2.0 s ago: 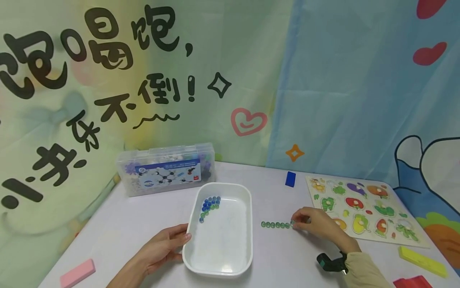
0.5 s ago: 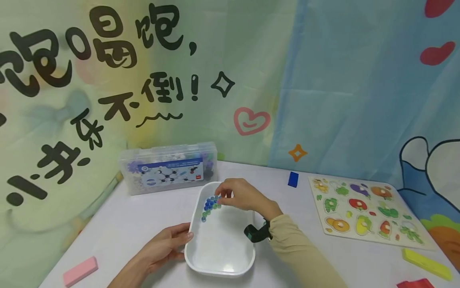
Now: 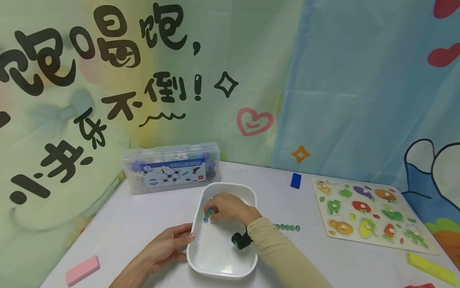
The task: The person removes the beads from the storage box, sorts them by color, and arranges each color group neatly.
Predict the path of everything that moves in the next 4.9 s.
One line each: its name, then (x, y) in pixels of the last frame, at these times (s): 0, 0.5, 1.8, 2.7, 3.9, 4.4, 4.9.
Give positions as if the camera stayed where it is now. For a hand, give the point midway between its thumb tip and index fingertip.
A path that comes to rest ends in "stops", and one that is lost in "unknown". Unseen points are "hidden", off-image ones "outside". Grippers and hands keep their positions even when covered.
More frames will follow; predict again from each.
green glass bead: (207, 215) (210, 219) (303, 225) hidden (302, 228) stops
green glass bead: (210, 213) (210, 213) (210, 213) (210, 213) (210, 213) (212, 214) (254, 197)
right hand: (215, 214) (217, 217) (306, 224) (304, 220) (218, 213) (219, 213) (259, 198)

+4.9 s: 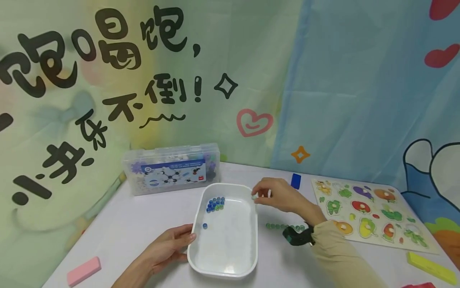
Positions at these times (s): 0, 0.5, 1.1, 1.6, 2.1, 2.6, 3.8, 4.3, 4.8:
green glass bead: (254, 198) (307, 221) (307, 228) stops
green glass bead: (217, 208) (217, 208) (217, 208) (217, 208) (217, 208) (218, 208) (250, 197) (306, 216) (312, 228)
right hand: (259, 199) (309, 220) (309, 227) (303, 220) (241, 199) (223, 209) (255, 199) (308, 215) (314, 228)

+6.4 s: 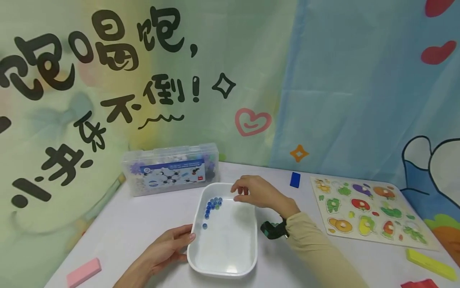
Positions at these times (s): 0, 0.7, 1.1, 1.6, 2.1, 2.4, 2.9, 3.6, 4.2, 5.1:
green glass bead: (217, 207) (218, 208) (230, 199) (309, 211) (316, 225) stops
right hand: (240, 196) (225, 209) (236, 200) (307, 212) (318, 224) (318, 227) (317, 225) (255, 197) (214, 222) (212, 223)

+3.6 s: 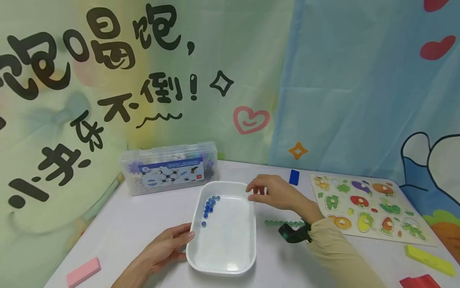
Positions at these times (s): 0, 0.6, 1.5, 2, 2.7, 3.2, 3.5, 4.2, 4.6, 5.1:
blue glass bead: (203, 224) (203, 224) (203, 223) (237, 208) (270, 244) stops
right hand: (254, 196) (213, 220) (211, 221) (243, 209) (274, 241) (274, 245) (274, 240) (226, 208) (212, 214) (212, 217)

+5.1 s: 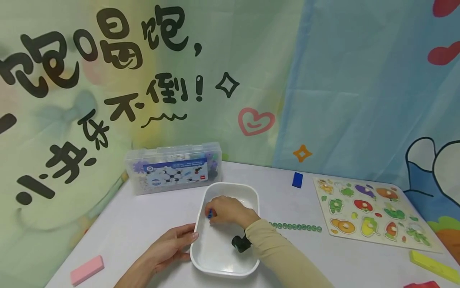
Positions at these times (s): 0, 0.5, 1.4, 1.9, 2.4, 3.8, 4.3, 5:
blue glass bead: (210, 215) (212, 213) (279, 231) (281, 249) (280, 249) hidden hidden (281, 250)
blue glass bead: hidden hidden (214, 211) (214, 211) (214, 211) hidden (216, 213) (224, 207)
right hand: (216, 218) (219, 213) (281, 230) (283, 246) (281, 248) (221, 211) (223, 214) (231, 209)

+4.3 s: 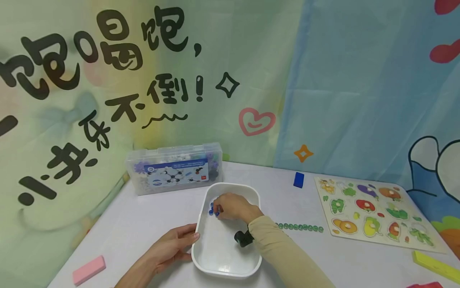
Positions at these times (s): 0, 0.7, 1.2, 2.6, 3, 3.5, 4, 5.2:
blue glass bead: (216, 214) (225, 207) (284, 232) (287, 249) stops
blue glass bead: hidden (211, 213) (211, 213) (211, 213) (211, 213) (211, 213) (211, 214) (284, 229)
right hand: (224, 214) (231, 209) (285, 229) (289, 246) (267, 213) (217, 206) (218, 214) (286, 228)

